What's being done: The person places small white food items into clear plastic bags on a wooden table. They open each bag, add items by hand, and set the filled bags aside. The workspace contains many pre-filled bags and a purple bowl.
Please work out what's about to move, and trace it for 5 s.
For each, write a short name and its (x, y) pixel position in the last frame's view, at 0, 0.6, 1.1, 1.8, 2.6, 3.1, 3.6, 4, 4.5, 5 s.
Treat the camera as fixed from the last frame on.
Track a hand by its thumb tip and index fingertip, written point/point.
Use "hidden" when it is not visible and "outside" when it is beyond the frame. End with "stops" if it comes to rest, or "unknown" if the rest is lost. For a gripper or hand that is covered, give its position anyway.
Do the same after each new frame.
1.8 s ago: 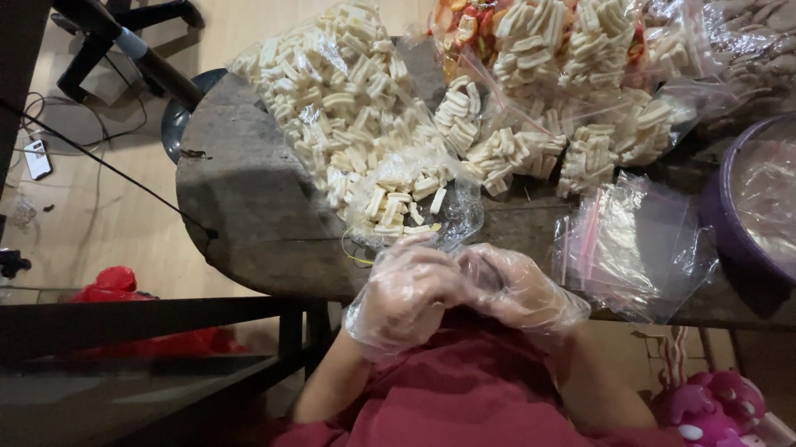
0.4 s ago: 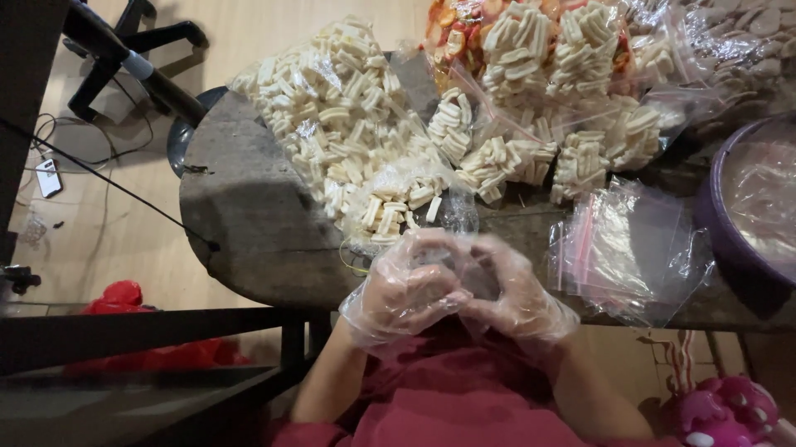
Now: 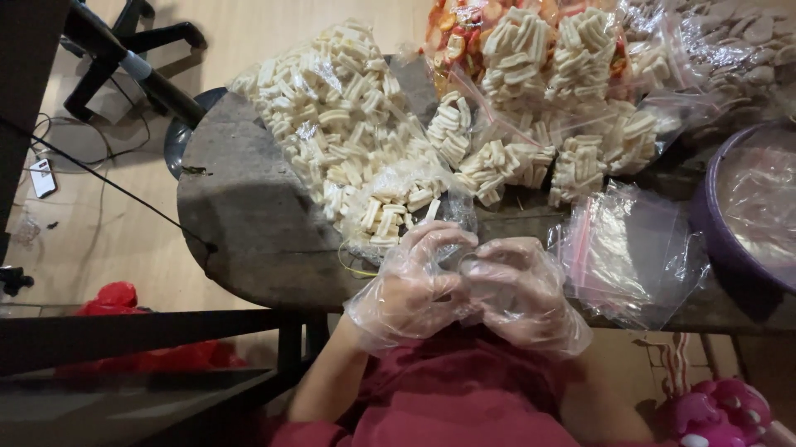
small clear zip bag: (458, 279) (471, 296) (454, 285) (429, 286) (413, 274) (413, 277) (412, 277) (410, 272) (414, 273) (407, 278)
white ridged snack stick: (432, 211) (432, 211) (432, 211) (432, 211) hidden hidden (446, 220) (414, 245) (401, 258) hidden
left hand: (479, 299)/(466, 292) (483, 330)/(453, 317) (472, 311)/(470, 240) (460, 322)/(455, 267) (440, 287)/(424, 231) (446, 287)/(426, 226) (445, 279)/(429, 233) (441, 266)/(421, 229) (433, 271)/(418, 236) (423, 267)/(405, 232)
right hand: (473, 303)/(474, 278) (475, 317)/(482, 320) (469, 292)/(488, 302) (450, 307)/(425, 296) (422, 226)/(410, 206) (417, 227)/(416, 211) (441, 214)/(448, 202) (402, 241)/(411, 227) (408, 264)/(407, 247) (410, 276)/(409, 268)

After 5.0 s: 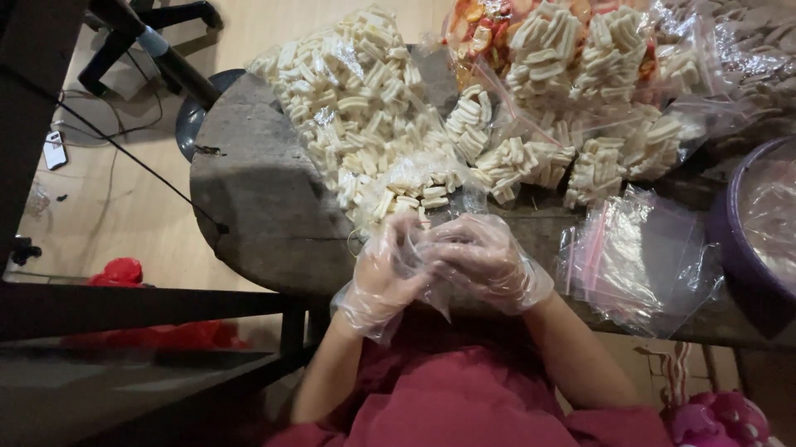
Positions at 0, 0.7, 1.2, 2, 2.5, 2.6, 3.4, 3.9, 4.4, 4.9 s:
small clear zip bag: (423, 269) (423, 266) (419, 267) (414, 255) (414, 253) (415, 254) (417, 256) (415, 257) (413, 258) (412, 262)
white ridged snack stick: (434, 202) (434, 202) (434, 202) (434, 203) (434, 204) (435, 203) (433, 253) (422, 253) (410, 261) hidden
left hand: (439, 260)/(424, 223) (437, 299)/(415, 236) (439, 283)/(426, 246) (446, 274)/(428, 246) (445, 273)/(428, 245) (444, 272)/(428, 245) (446, 272)/(431, 245) (449, 274)/(430, 241) (443, 271)/(429, 240) (450, 270)/(435, 242)
right hand: (427, 268)/(427, 260) (448, 254)/(440, 240) (447, 227)/(437, 210) (437, 210)/(426, 202) (439, 214)/(438, 204) (444, 210)/(438, 206) (432, 243)/(441, 236) (426, 253)/(427, 247) (431, 257)/(423, 252) (426, 272)/(417, 271)

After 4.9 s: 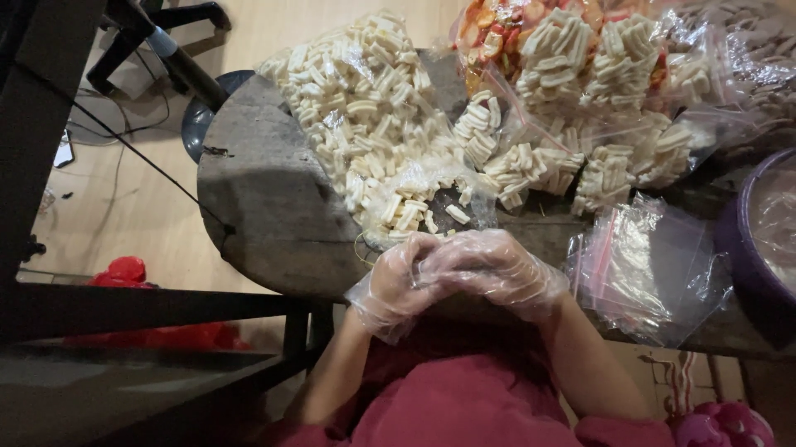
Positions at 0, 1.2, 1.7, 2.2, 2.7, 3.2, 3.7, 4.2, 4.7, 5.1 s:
small clear zip bag: (423, 268) (420, 260) (420, 261) (434, 255) (432, 257) (434, 259) (430, 260) (396, 261) (406, 262) (416, 262)
white ridged snack stick: (458, 214) (458, 214) hidden hidden hidden hidden (432, 265) hidden hidden hidden
left hand: (460, 277)/(445, 248) (449, 274)/(435, 247) (452, 276)/(443, 253) (464, 263)/(453, 244) (463, 263)/(448, 246) (451, 251)/(446, 239) (443, 266)/(446, 267) (425, 268)/(414, 250) (440, 275)/(431, 253) (448, 271)/(439, 247)
right hand: (438, 279)/(430, 277) (476, 208)/(468, 199) (450, 225)/(449, 210) (448, 213)/(442, 197) (445, 254)/(445, 236) (449, 253)/(453, 255) (462, 214)/(455, 218) (414, 246)/(399, 224) (404, 250)/(391, 225) (406, 253)/(394, 228)

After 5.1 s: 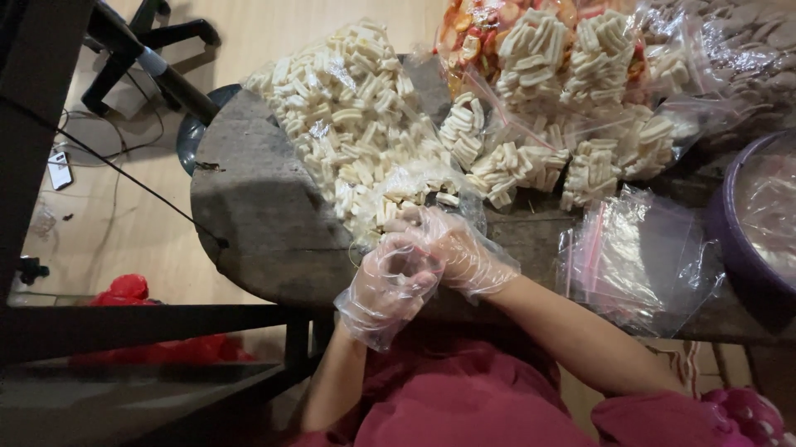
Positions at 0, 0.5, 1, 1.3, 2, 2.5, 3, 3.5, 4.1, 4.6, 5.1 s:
white ridged snack stick: hidden hidden hidden (406, 225) (435, 257) (422, 264) hidden hidden hidden hidden hidden
left hand: (436, 274)/(426, 250) (436, 273)/(427, 252) (439, 273)/(429, 253) (441, 278)/(430, 258) (449, 268)/(429, 246) stops
right hand: (396, 258)/(382, 234) (394, 263)/(380, 240) (403, 251)/(394, 241) (411, 236)/(410, 226) (434, 259)/(428, 248) (430, 263)/(429, 255) (433, 251)/(427, 257) (432, 212)/(433, 211) (419, 242)/(418, 227) (423, 247)/(421, 233) (434, 220)/(433, 219)

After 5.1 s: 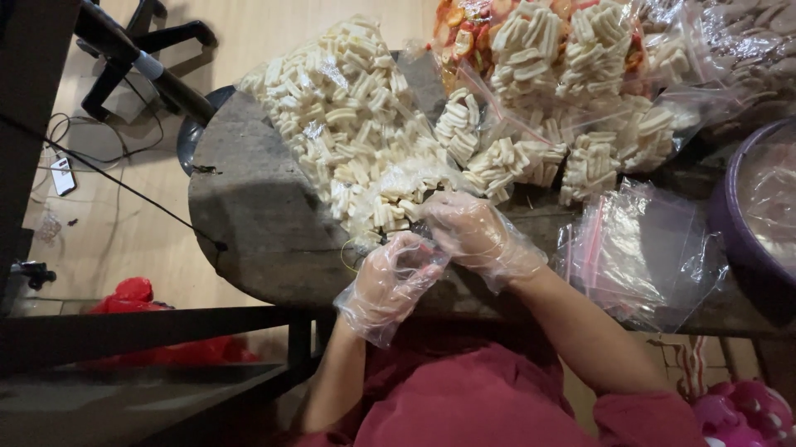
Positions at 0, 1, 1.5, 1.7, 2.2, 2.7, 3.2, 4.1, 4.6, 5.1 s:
white ridged snack stick: hidden (443, 198) (423, 242) (423, 246) (417, 254) hidden hidden hidden hidden hidden
left hand: (444, 266)/(435, 253) (441, 254)/(426, 243) (448, 252)/(426, 241) (452, 254)/(429, 240) (446, 251)/(430, 237) (447, 260)/(429, 237) (450, 272)/(430, 236) (444, 263)/(427, 249) (436, 252)/(425, 242) (448, 256)/(437, 244)
right hand: (431, 219)/(430, 218) (433, 210)/(444, 176) (416, 249)/(420, 236) (420, 249)/(427, 241) (422, 256)/(427, 249) (422, 263)/(412, 266) (422, 276)/(411, 264) (423, 262)/(415, 262) (433, 206)/(431, 206) (421, 230)/(411, 204)

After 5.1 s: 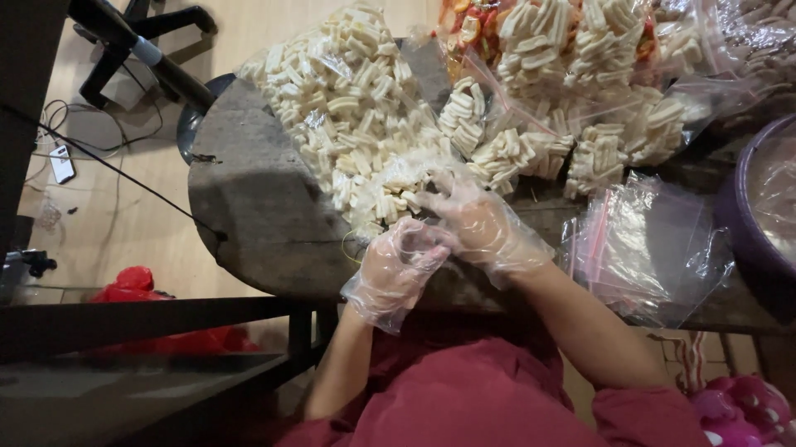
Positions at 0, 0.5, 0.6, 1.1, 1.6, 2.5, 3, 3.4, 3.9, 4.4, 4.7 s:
white ridged snack stick: hidden hidden hidden hidden hidden hidden hidden (435, 194) (431, 218) (423, 235) hidden
left hand: (450, 249)/(439, 236) (460, 245)/(445, 238) (460, 245)/(445, 238) (453, 250)/(440, 242) (461, 249)/(444, 241) (458, 247)/(442, 243) (448, 249)/(436, 242) (451, 247)/(438, 235) (445, 239)/(429, 236) (440, 235)/(429, 234) (447, 239)/(428, 239)
right hand: (423, 222)/(413, 196) (423, 232)/(424, 204) (424, 227)/(425, 201) (439, 213)/(435, 202) (441, 225)/(431, 205) (431, 218)/(438, 210) (430, 213)/(434, 207) (430, 195)/(433, 180) (430, 225)/(426, 202) (430, 237)/(425, 227) (429, 226)/(421, 219)

